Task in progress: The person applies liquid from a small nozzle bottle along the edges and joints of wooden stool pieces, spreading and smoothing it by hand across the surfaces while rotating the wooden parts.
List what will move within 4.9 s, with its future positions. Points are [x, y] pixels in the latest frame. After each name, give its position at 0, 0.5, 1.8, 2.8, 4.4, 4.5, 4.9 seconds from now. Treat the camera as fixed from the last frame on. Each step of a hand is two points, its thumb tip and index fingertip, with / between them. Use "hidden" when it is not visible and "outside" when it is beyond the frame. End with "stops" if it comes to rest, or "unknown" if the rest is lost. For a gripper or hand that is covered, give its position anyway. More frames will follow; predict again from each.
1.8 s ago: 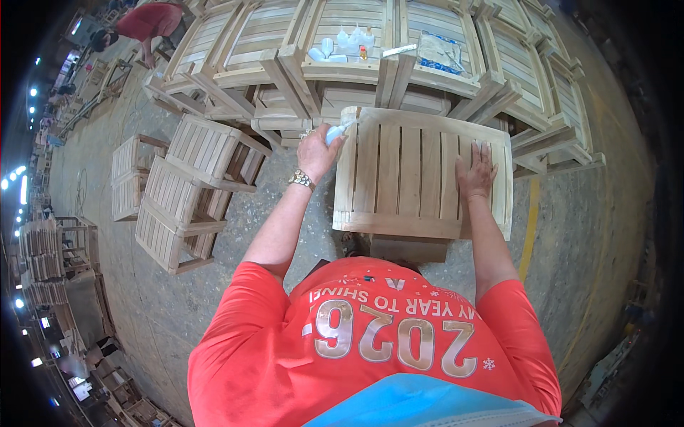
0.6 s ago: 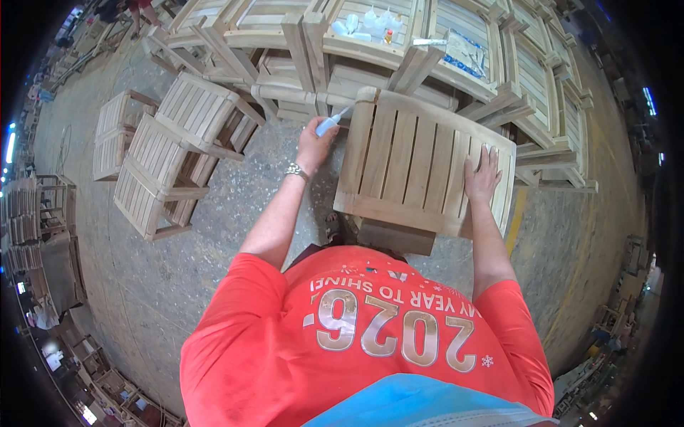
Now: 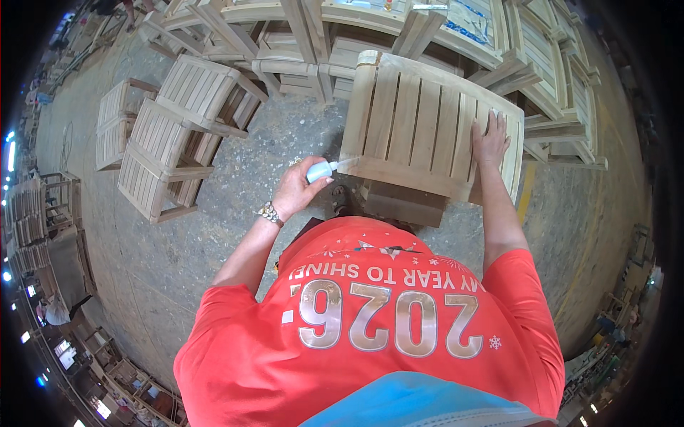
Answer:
small white nozzle bottle: [320, 172] [320, 170] [310, 167] [336, 169] [483, 208] [484, 212] [489, 212]
left hand: [330, 181]/[323, 163] [329, 180]/[322, 163] [320, 176]/[313, 160] [343, 181]/[340, 161] [482, 217]/[481, 199] [484, 220]/[484, 203] [489, 220]/[488, 203]

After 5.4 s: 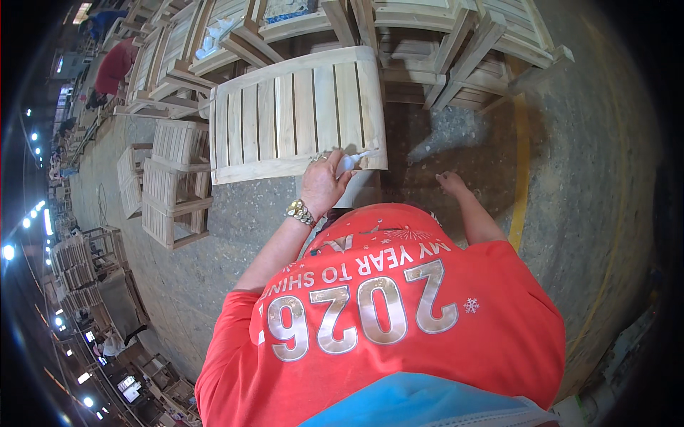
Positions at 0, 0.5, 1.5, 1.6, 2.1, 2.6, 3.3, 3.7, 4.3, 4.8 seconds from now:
small white nozzle bottle: [347, 163] [329, 138] [334, 66] [336, 67] [338, 76] [348, 74] [299, 90] [200, 143] [215, 143] [184, 208]
pale slatted wooden stool: [296, 116] [296, 116] [296, 116] [296, 116] [296, 116] [296, 116] [296, 116] [302, 116] [300, 114] [261, 142]
left hand: [352, 173]/[343, 159] [338, 145]/[325, 132] [342, 70]/[328, 67] [342, 73]/[328, 70] [346, 81]/[332, 77] [352, 81]/[338, 73] [306, 90]/[298, 90] [209, 140]/[202, 143] [222, 142]/[224, 144] [188, 204]/[188, 201]
right hand: [436, 175]/[441, 180] [437, 176]/[442, 181] [448, 193]/[451, 198] [446, 189]/[449, 193] [444, 188]/[448, 192] [445, 190]/[449, 195] [441, 174]/[442, 180] [395, 97]/[398, 102] [382, 74]/[389, 85] [363, 41]/[362, 54]

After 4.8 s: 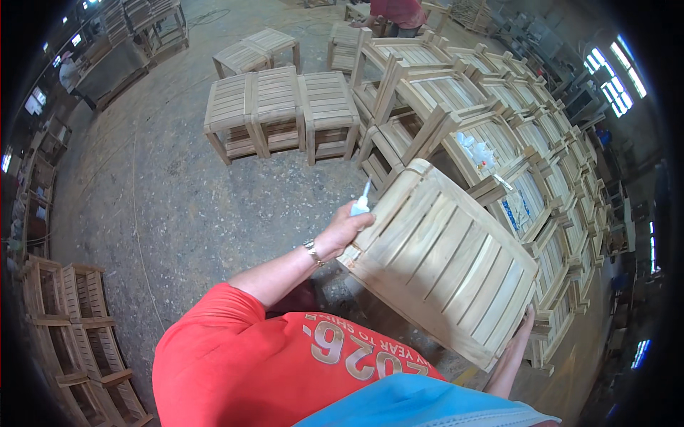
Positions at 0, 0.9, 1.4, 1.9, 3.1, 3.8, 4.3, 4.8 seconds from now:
small white nozzle bottle: [360, 207] [168, 179] [183, 171] [198, 164] [201, 119] [208, 92] [205, 103] [240, 101]
pale slatted wooden stool: [440, 262] [245, 181] [240, 174] [247, 166] [248, 122] [251, 96] stops
pale slatted wooden stool: [229, 105] [229, 105] [229, 105] [229, 105] [233, 81] [240, 65] [246, 63] [246, 63]
pale slatted wooden stool: [276, 96] [276, 96] [276, 96] [276, 96] [277, 74] [288, 60] stops
pale slatted wooden stool: [327, 102] [327, 102] [327, 102] [327, 102] [327, 102] [327, 102] [334, 118] [352, 105]
left hand: [373, 217]/[370, 211] [178, 178]/[175, 179] [192, 172]/[189, 172] [207, 164]/[201, 163] [207, 116]/[207, 121] [215, 90]/[215, 95] [214, 101]/[213, 104] [241, 101]/[239, 102]
right hand: [530, 305]/[516, 299] [303, 158]/[303, 169] [277, 150]/[287, 161] [282, 133]/[293, 143] [278, 90]/[289, 99] [280, 72]/[290, 76] [336, 135]/[341, 149] [318, 132]/[329, 129]

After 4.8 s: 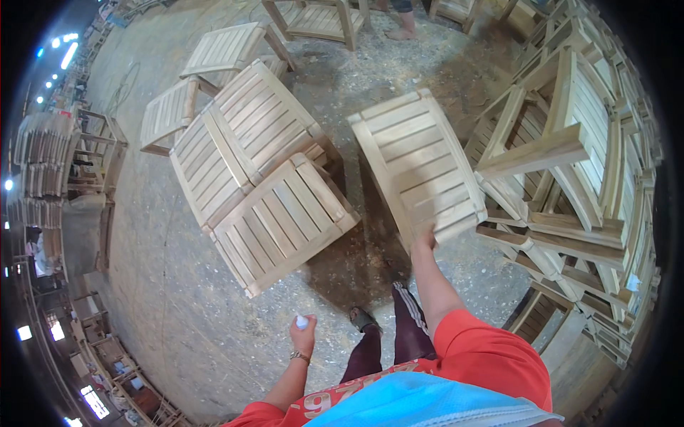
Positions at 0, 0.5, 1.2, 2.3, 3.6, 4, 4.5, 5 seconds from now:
small white nozzle bottle: [302, 321] [302, 338] outside outside outside outside outside hidden
pale slatted wooden stool: [419, 165] [348, 105] stops
left hand: [305, 323]/[302, 323] [313, 335]/[308, 340] outside outside outside outside outside outside
right hand: [399, 236]/[411, 224] [386, 164]/[385, 160] [323, 338]/[321, 331] [254, 424]/[251, 420] outside outside outside outside

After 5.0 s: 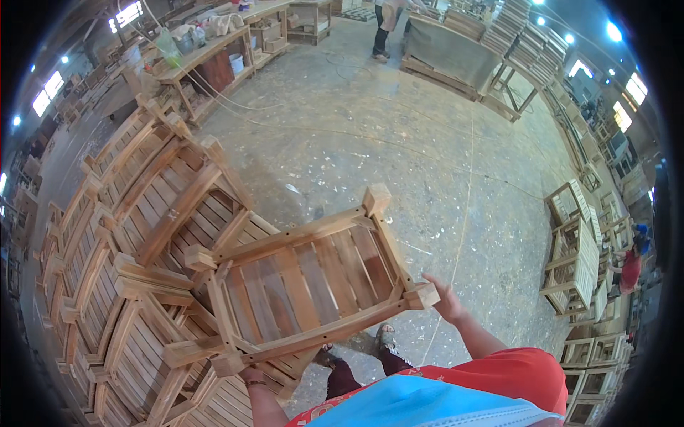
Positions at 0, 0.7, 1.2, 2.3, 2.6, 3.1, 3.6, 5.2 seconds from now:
small white nozzle bottle: hidden hidden [317, 309] [563, 402] [542, 407] [539, 415] [554, 420] [577, 415]
brownish slatted wooden stool: [305, 288] [327, 295] [428, 333] outside outside outside outside outside
left hand: [232, 339]/[229, 336] [237, 359]/[238, 351] [331, 310]/[334, 309] [562, 408]/[561, 406] [546, 408]/[542, 408] [537, 421]/[534, 423] [551, 426]/outside [574, 424]/[570, 422]
right hand: [438, 291]/[422, 274] [446, 262]/[427, 259] [533, 345]/[514, 335] unknown

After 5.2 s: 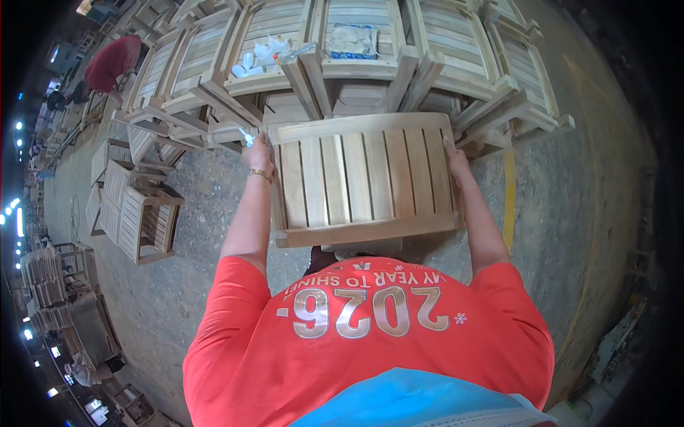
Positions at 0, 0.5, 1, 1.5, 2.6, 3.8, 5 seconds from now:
small white nozzle bottle: [250, 140] [306, 124] [318, 119] [314, 123] [293, 126] [303, 125] [301, 122]
brownish slatted wooden stool: [363, 179] [367, 161] stops
left hand: [262, 134]/[262, 139] [313, 120]/[301, 120] [327, 117]/[315, 116] [323, 118]/[312, 118] [306, 123]/[290, 122] [313, 120]/[300, 123] [314, 118]/[298, 119]
right hand: [444, 141]/[450, 154] [418, 80]/[420, 79] [368, 60]/[374, 59] [377, 55]/[379, 57] [427, 113]/[430, 115] [394, 81]/[395, 83] [425, 103]/[428, 106]

